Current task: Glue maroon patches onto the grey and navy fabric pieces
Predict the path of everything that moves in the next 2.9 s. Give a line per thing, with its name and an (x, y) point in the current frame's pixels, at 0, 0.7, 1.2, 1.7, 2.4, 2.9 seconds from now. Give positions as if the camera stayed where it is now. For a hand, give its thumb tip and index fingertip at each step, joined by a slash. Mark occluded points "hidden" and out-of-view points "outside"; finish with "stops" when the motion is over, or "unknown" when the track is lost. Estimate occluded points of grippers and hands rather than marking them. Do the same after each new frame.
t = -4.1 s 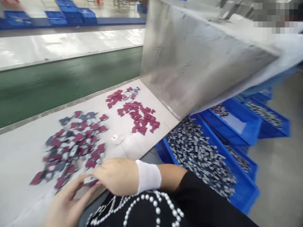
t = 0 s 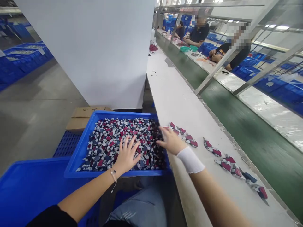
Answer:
small bunch of patched fabric pieces: (231, 166) (231, 166) (231, 166) (257, 187) (235, 171) (181, 137)
left hand: (141, 153)/(142, 143) (122, 134)/(122, 128) (173, 140)/(175, 129) (252, 184)/(267, 184) (222, 165)/(230, 154) (177, 143)/(179, 130)
right hand: (159, 141)/(161, 127) (141, 135)/(143, 125) outside (271, 214)/(290, 225) (256, 185)/(268, 186) (186, 134)/(191, 129)

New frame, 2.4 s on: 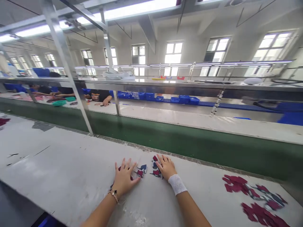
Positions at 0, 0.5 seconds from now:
small bunch of patched fabric pieces: (147, 169) (101, 202)
left hand: (140, 177)/(137, 163) (101, 216)/(95, 197)
right hand: (156, 164)/(159, 157) (103, 190)/(106, 178)

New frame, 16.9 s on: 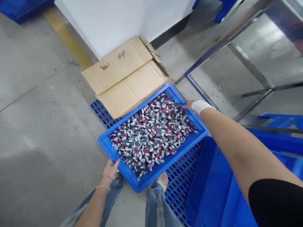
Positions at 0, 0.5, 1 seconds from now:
empty blue plastic bin: (232, 195) outside outside
left hand: (119, 159)/(118, 163) outside unknown
right hand: (182, 103)/(185, 103) outside outside

